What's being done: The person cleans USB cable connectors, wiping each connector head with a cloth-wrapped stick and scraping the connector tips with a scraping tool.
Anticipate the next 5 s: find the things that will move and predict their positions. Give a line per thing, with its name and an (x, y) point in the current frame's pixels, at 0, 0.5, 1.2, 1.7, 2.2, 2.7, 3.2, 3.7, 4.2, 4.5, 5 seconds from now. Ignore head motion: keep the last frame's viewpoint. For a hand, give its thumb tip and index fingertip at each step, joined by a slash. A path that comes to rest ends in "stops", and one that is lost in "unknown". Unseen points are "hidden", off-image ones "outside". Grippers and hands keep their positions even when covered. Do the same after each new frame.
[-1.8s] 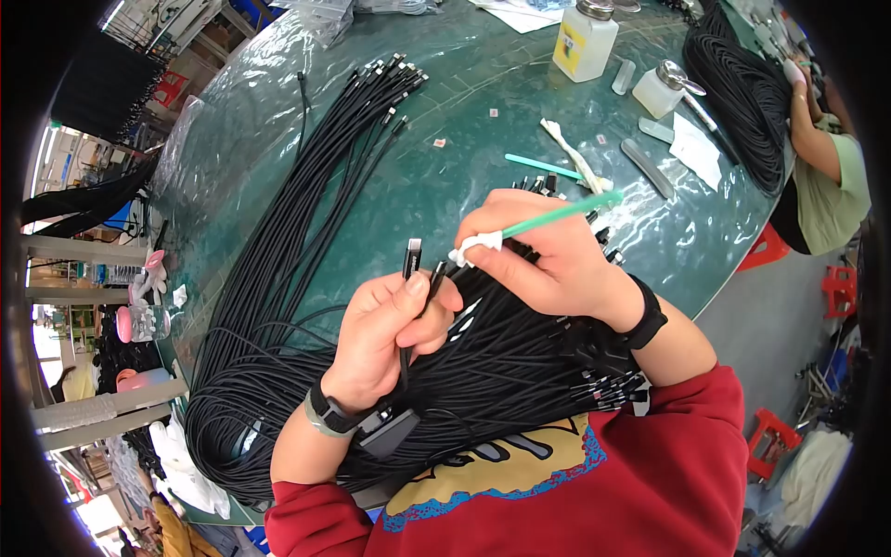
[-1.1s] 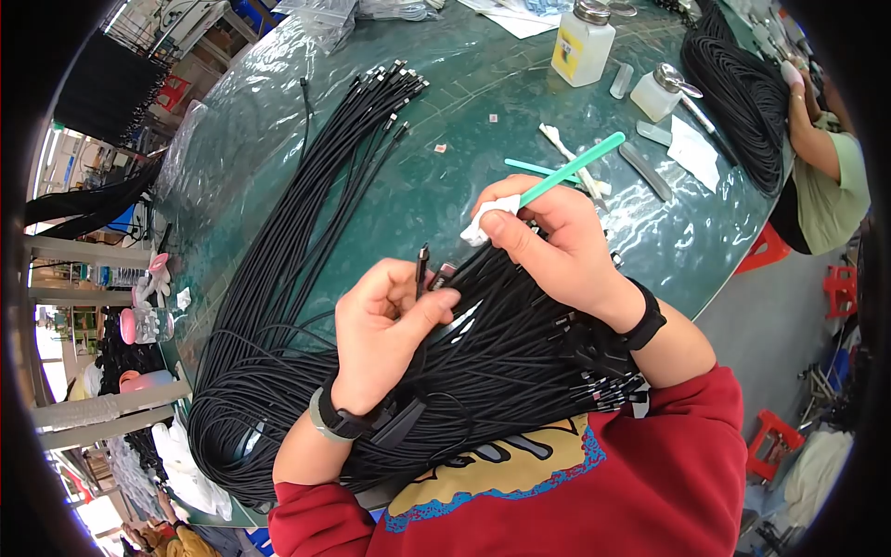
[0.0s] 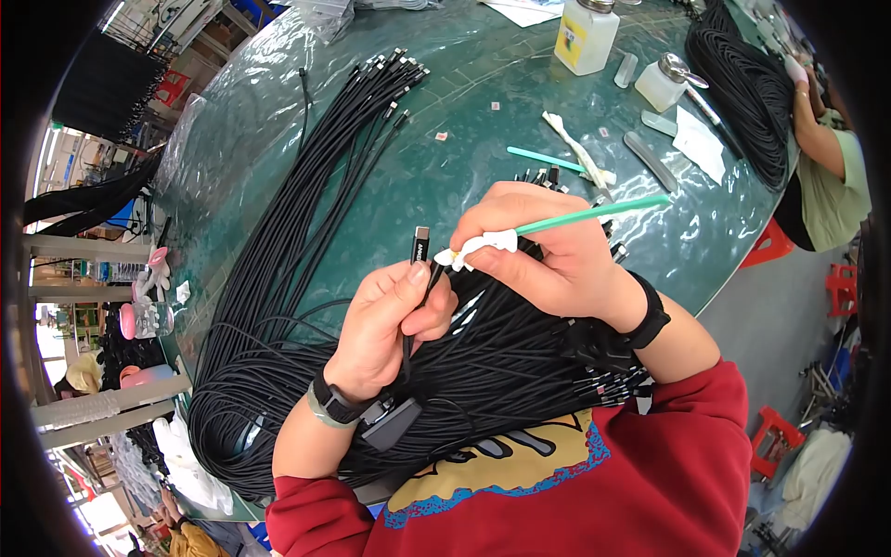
green stick wrapped in white cloth: (548, 224) (556, 214) (556, 182) (633, 138) (642, 153) (607, 151) (609, 126) (345, 218) outside (173, 65) (207, 328)
pair of black USB cable ends: (423, 273) (425, 273) (455, 290) hidden hidden hidden hidden hidden hidden hidden hidden
small bunch of black USB cables: hidden hidden hidden hidden (304, 191) (311, 159) (241, 162) (323, 330) (343, 340) (328, 354) (359, 388)
left hand: (412, 259)/(435, 305) (419, 263)/(444, 303) (456, 288)/(481, 314) (320, 255)/(305, 214) (306, 228)/(297, 213) (310, 199)/(312, 199) (256, 176)/(259, 206) (350, 364)/(364, 372) (368, 363)/(408, 387) (373, 360)/(417, 378) (420, 367)/(448, 373)
right hand: (475, 255)/(467, 244) (482, 242)/(472, 234) (495, 201)/(486, 195) (576, 140)/(558, 134) (573, 161)/(555, 151) (551, 164)/(537, 154) (554, 145)/(535, 147) (315, 304)/(293, 243) outside/(311, 27) (166, 117)/(214, 160) (209, 359)/(252, 302)

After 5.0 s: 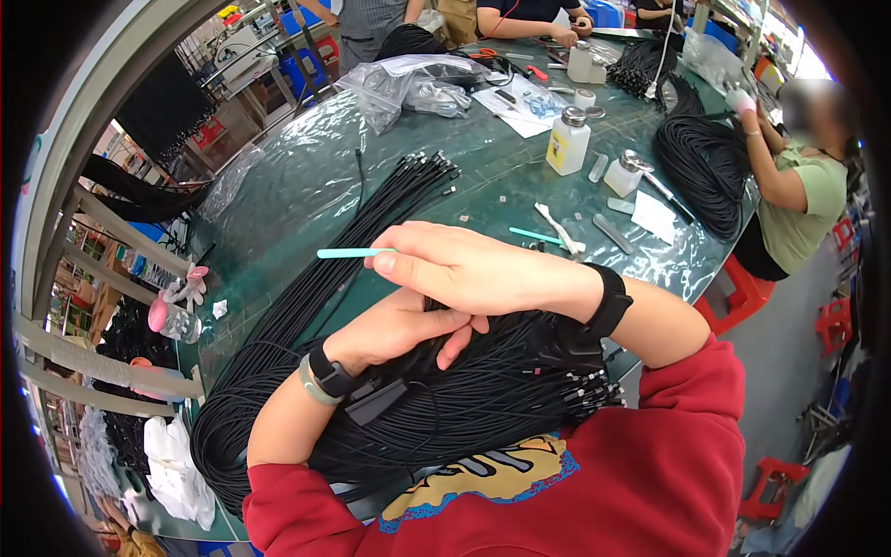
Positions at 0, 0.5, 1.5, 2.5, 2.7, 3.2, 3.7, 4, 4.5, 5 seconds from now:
green stick wrapped in white cloth: (369, 253) (440, 247) (380, 217) (392, 232) (424, 169) (454, 228) (447, 240) (444, 248) (452, 237) (448, 236)
small bunch of black USB cables: (437, 306) (433, 278) (439, 286) (427, 282) (426, 259) (384, 250) stops
left hand: (469, 301)/(478, 321) (456, 284)/(474, 305) (461, 295)/(467, 323) (446, 297)/(460, 313) (441, 265)/(462, 275) (394, 237)/(412, 233) (421, 254)/(420, 239) (421, 253)/(414, 236) (418, 258)/(414, 237) (421, 252)/(424, 237)
right hand: (387, 253)/(386, 256) (445, 274)/(451, 266) (390, 226)/(394, 246) (385, 248)/(407, 271) (418, 183)/(426, 209) (430, 262)/(434, 264) (425, 275)/(432, 281) (428, 283)/(428, 285) (427, 283)/(438, 277) (422, 284)/(444, 273)

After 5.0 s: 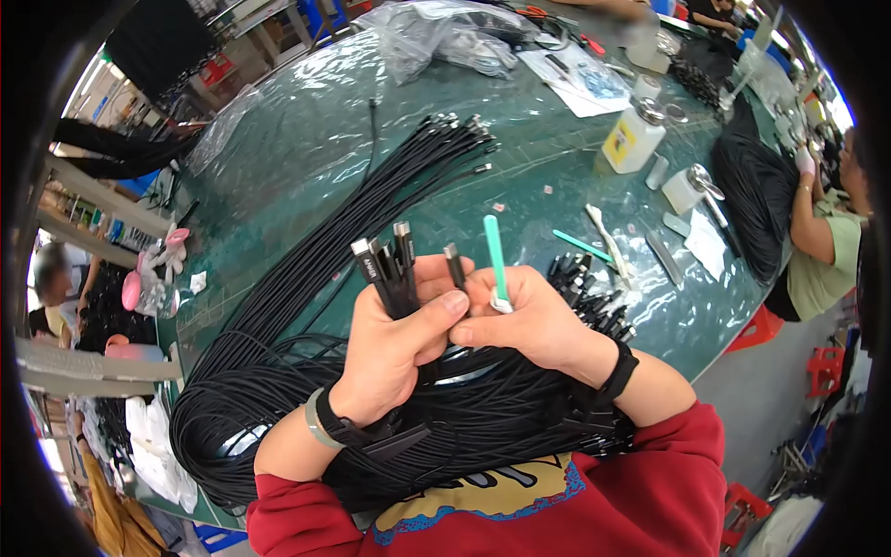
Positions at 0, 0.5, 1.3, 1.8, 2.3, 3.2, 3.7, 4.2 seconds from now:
green stick wrapped in white cloth: (497, 267) (628, 209) (625, 221) (592, 237) (525, 273) (546, 226) (738, 154) (725, 149)
teal stick with small yellowed cloth tip: (586, 248) (586, 248) (618, 231) (599, 237) (532, 231) (555, 202) (743, 159) (728, 154)
small bunch of black USB cables: (398, 284) (428, 301) (436, 296) (440, 305) (444, 311) (446, 308) (444, 300) hidden
left hand: (458, 296)/(462, 265) (480, 316)/(489, 297) (478, 305)/(494, 281) (490, 316)/(501, 293) (492, 322)/(505, 300) (496, 323)/(508, 306) (489, 313)/(506, 295) unknown
right hand: (451, 336)/(485, 322) (613, 240)/(615, 237) (639, 256)/(642, 246) (557, 277)/(568, 272) (508, 295)/(519, 265) (533, 256)/(541, 236) (725, 167)/(731, 169) (716, 166)/(721, 167)

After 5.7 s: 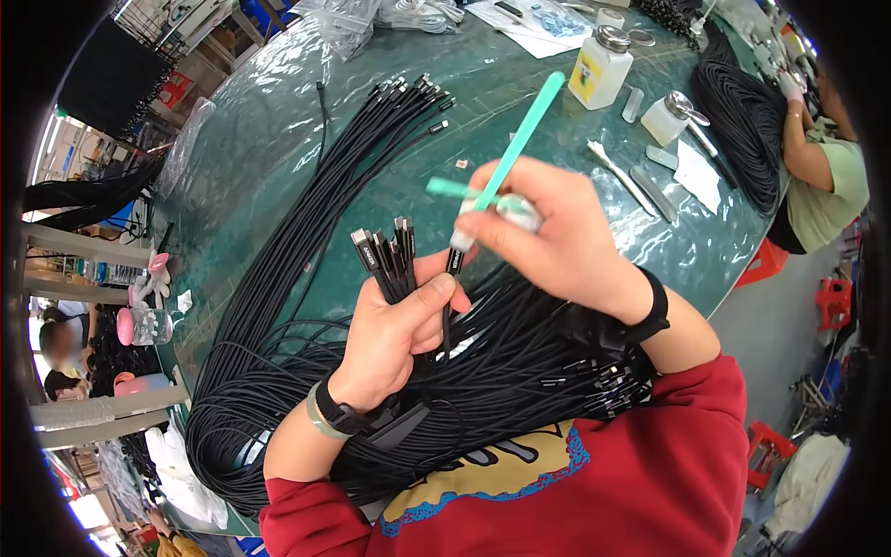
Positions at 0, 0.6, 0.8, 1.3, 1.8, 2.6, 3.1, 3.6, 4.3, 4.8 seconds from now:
green stick wrapped in white cloth: (484, 198) (499, 188) (493, 192) (480, 206) (530, 182) (503, 276) (508, 273) (514, 270) (547, 245) (563, 244)
teal stick with small yellowed cloth tip: (504, 166) (515, 164) (510, 166) (502, 170) (537, 157) (531, 207) (536, 206) (541, 204) (552, 203) (569, 208)
left hand: (445, 279)/(464, 253) (442, 276)/(461, 249) (437, 274)/(457, 249) (437, 271)/(456, 248) (443, 282)/(459, 273) (464, 291)/(457, 278) (461, 291)/(457, 280) (456, 286)/(463, 274) (432, 275)/(449, 303) (427, 273)/(451, 304)
right hand: (472, 226)/(471, 198) (474, 211)/(479, 192) (476, 223)/(477, 202) (468, 223)/(472, 201) (492, 210)/(496, 186) (475, 255)/(483, 230) unknown

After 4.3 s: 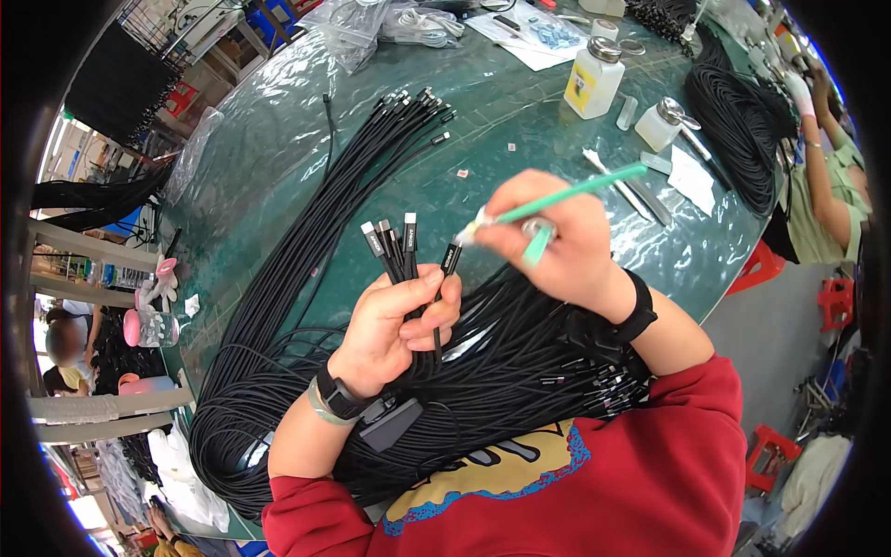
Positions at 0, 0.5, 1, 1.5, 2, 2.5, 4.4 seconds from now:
green stick wrapped in white cloth: (539, 242) (554, 241) (547, 240) (549, 166) (526, 179) (557, 174) (543, 210)
teal stick with small yellowed cloth tip: (543, 203) (558, 208) (554, 204) (556, 156) (531, 175) (475, 213) (475, 213)
left hand: (434, 273)/(450, 299) (430, 270)/(451, 299) (442, 277)/(466, 294) (445, 276)/(477, 272) (447, 279)/(479, 273) (443, 270)/(474, 263) unknown
right hand: (477, 254)/(486, 234) (488, 239)/(498, 217) (483, 256)/(492, 237) (525, 191)/(532, 181) (503, 217)/(507, 210) (530, 171)/(517, 212) (498, 247)/(501, 228)

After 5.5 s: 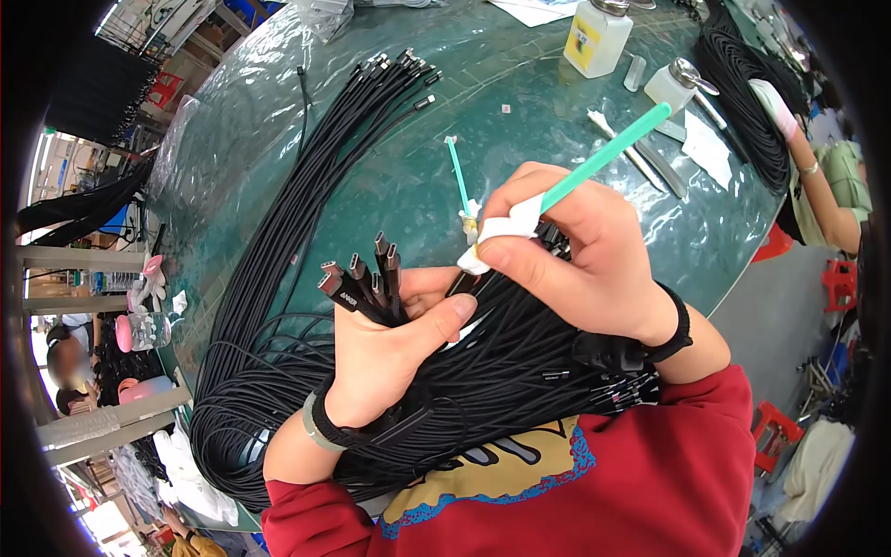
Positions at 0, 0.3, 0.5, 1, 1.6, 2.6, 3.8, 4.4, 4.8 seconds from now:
green stick wrapped in white cloth: (560, 192) (565, 204) (561, 206) (574, 184) (577, 174) (599, 155) (556, 154) (457, 228) (464, 249)
small bunch of black USB cables: (374, 294) (367, 292) (373, 292) (375, 290) (373, 279) (427, 263) (378, 265) (333, 267) (340, 271)
left hand: (464, 306)/(461, 279) (461, 299)/(458, 275) (462, 302)/(459, 277) (461, 295)/(461, 274) (434, 272)/(459, 285) (454, 263)/(494, 259) (416, 246)/(436, 234) (389, 264)/(411, 244) (409, 279)/(415, 245)
right hand: (494, 243)/(495, 216) (499, 258)/(503, 236) (496, 258)/(501, 239) (498, 242)/(503, 219) (498, 236)/(501, 214) (526, 195)/(528, 173) (522, 198)/(498, 204) (430, 289)/(426, 298) (428, 319)/(431, 321)

